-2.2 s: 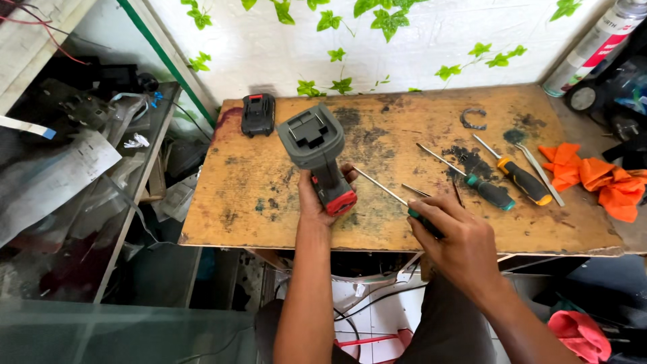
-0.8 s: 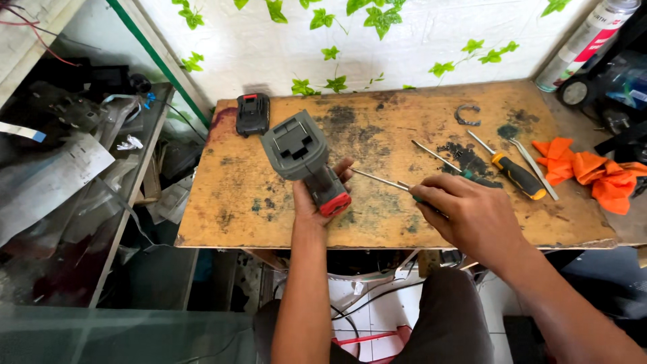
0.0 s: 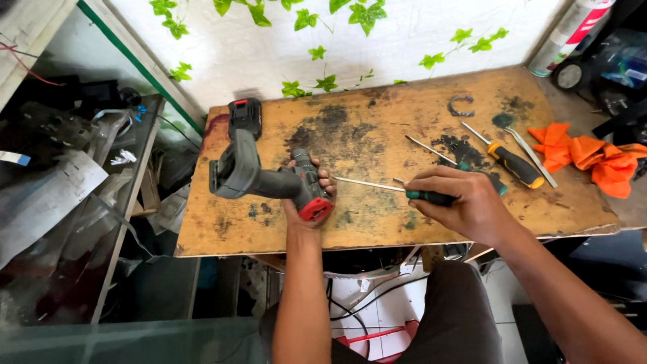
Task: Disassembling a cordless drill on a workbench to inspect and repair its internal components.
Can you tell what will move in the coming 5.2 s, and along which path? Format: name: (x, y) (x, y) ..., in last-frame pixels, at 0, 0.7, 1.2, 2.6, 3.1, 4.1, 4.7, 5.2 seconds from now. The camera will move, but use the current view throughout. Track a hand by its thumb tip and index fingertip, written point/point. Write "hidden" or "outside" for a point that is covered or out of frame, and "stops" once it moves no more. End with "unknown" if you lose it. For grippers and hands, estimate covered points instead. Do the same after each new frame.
grey and red cordless drill: (278, 183) (281, 182) (285, 180) (329, 147) (331, 153) (325, 155) stops
long screwdriver with green and black handle: (402, 191) (401, 191) (404, 184) (407, 233) (402, 227) (396, 226) (396, 224) (392, 220)
left hand: (291, 163)/(315, 160) (295, 162)/(319, 161) (305, 163)/(324, 164) (299, 152)/(321, 162) (292, 151)/(303, 155) (292, 146)/(297, 161) stops
right hand: (411, 202)/(402, 187) (410, 202)/(402, 189) (419, 192)/(408, 175) (418, 250)/(417, 232) (409, 246)/(428, 232) (396, 244)/(419, 228) (412, 223)/(417, 242) (397, 232)/(408, 225)

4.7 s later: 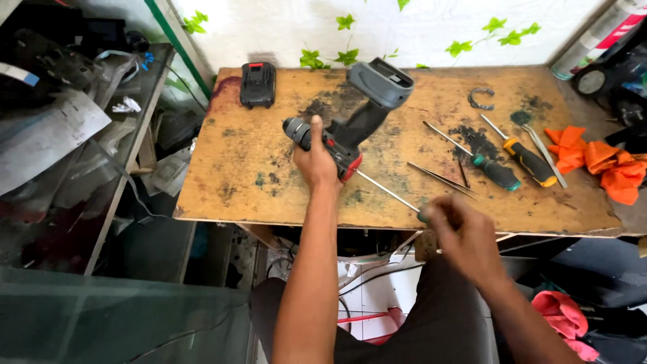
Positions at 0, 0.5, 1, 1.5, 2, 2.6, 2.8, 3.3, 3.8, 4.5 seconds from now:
grey and red cordless drill: (352, 129) (349, 126) (348, 126) (350, 130) (353, 134) (353, 134) (353, 132) (342, 132) stops
long screwdriver with green and black handle: (412, 208) (415, 201) (407, 208) (412, 207) (415, 209) (412, 210) (408, 220) (402, 218) (402, 215) (399, 221)
left hand: (322, 112)/(322, 131) (318, 110)/(320, 130) (317, 112)/(321, 130) (315, 115)/(319, 131) (322, 116)/(323, 136) (313, 130)/(311, 128) (313, 127)/(315, 127) (306, 130)/(311, 130) (298, 132)/(316, 132) (302, 136)/(312, 131)
right hand: (430, 208)/(432, 227) (418, 214)/(431, 208) (420, 208)/(426, 233) (407, 232)/(433, 208) (420, 216)/(434, 208) (409, 242)/(431, 214) (419, 220)/(423, 231) (406, 235)/(419, 220) (399, 245)/(418, 221) (411, 231)/(408, 228)

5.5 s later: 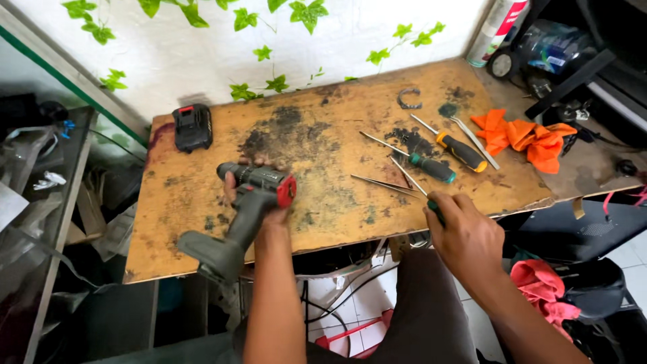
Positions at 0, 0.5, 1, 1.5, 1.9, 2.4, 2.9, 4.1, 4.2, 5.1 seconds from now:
long screwdriver with green and black handle: (424, 194) (396, 185) (352, 191) (348, 184) (351, 185) (352, 153) (305, 127) (309, 137) (309, 135) (378, 174)
left hand: (228, 178)/(245, 164) (243, 169)/(262, 156) (254, 166)/(274, 159) (258, 164)/(278, 157) (259, 164)/(279, 156) (261, 166)/(282, 158) (261, 165)/(282, 157) (256, 166)/(276, 159) (255, 166)/(276, 160) (255, 171)/(278, 164)
right hand: (426, 210)/(430, 196) (400, 203)/(403, 190) (364, 203)/(358, 192) (357, 199)/(351, 186) (360, 199)/(354, 188) (356, 176)/(347, 157) (294, 167)/(301, 162) (304, 154)/(307, 153) (302, 152)/(307, 153) (388, 184)/(390, 170)

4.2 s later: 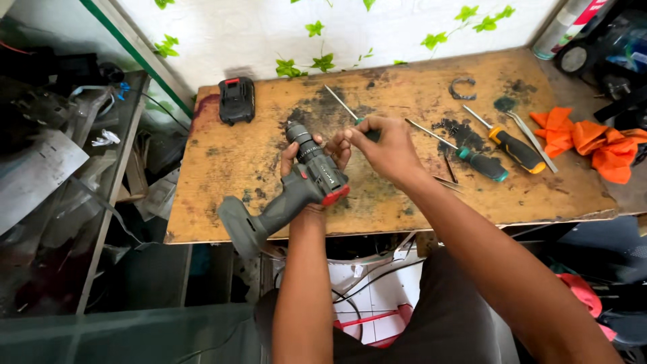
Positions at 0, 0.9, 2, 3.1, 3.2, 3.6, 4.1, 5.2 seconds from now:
long screwdriver with green and black handle: (356, 117) (429, 163) (431, 158) (393, 228) stops
small thin screw: (338, 148) (336, 155) (345, 152) (320, 182) (320, 183) (322, 181) hidden (323, 177)
left hand: (297, 144)/(319, 140) (297, 148)/(320, 144) (302, 147)/(327, 144) (274, 152)/(293, 144) stops
right hand: (347, 134)/(351, 136) (438, 175)/(442, 160) (443, 176)/(444, 156) (401, 244)/(411, 232) stops

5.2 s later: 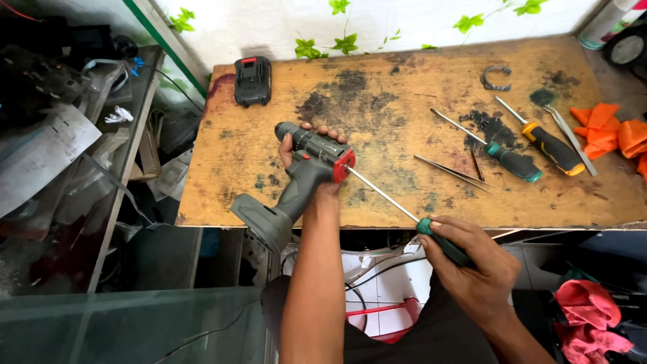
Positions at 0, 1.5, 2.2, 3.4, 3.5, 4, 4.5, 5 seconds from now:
grey and red cordless drill: (298, 186) (298, 186) (301, 186) (305, 193) (305, 193) (305, 192) (309, 191) (316, 189)
right hand: (422, 238)/(433, 227) (415, 241)/(425, 229) (424, 237)/(435, 224) (435, 229)/(429, 257) (414, 248)/(438, 230) (429, 234)/(433, 231) (434, 232)/(430, 227) (421, 242)/(437, 236)

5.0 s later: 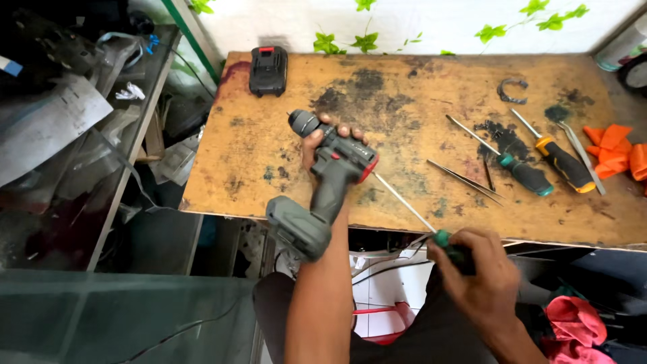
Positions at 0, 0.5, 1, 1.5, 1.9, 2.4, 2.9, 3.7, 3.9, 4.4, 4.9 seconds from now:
grey and red cordless drill: (328, 186) (322, 185) (322, 186) (323, 185) (323, 187) (320, 189) (321, 186) (320, 194) (317, 195) (312, 200) (313, 201)
long screwdriver with green and black handle: (430, 227) (433, 228) (434, 225) (436, 222) (434, 223) (422, 233) (423, 233) (410, 247) (405, 247) (400, 260) (398, 260)
left hand: (315, 137)/(323, 123) (324, 133)/(334, 127) (324, 132)/(335, 124) (323, 131)/(333, 126) (321, 133)/(333, 125) (320, 139)/(333, 131) (319, 138)/(333, 129) (317, 144)/(332, 135) (316, 147)/(331, 138) (314, 150)/(330, 141) (309, 150)/(325, 142)
right hand: (432, 249)/(450, 244) (450, 237)/(452, 235) (435, 246)/(464, 229) (438, 238)/(459, 228) (436, 236)/(456, 226) (441, 239)/(437, 250) (420, 266)/(447, 236) (410, 280)/(427, 255) (417, 268)/(420, 254) (413, 272)/(409, 263) (408, 279)/(410, 265)

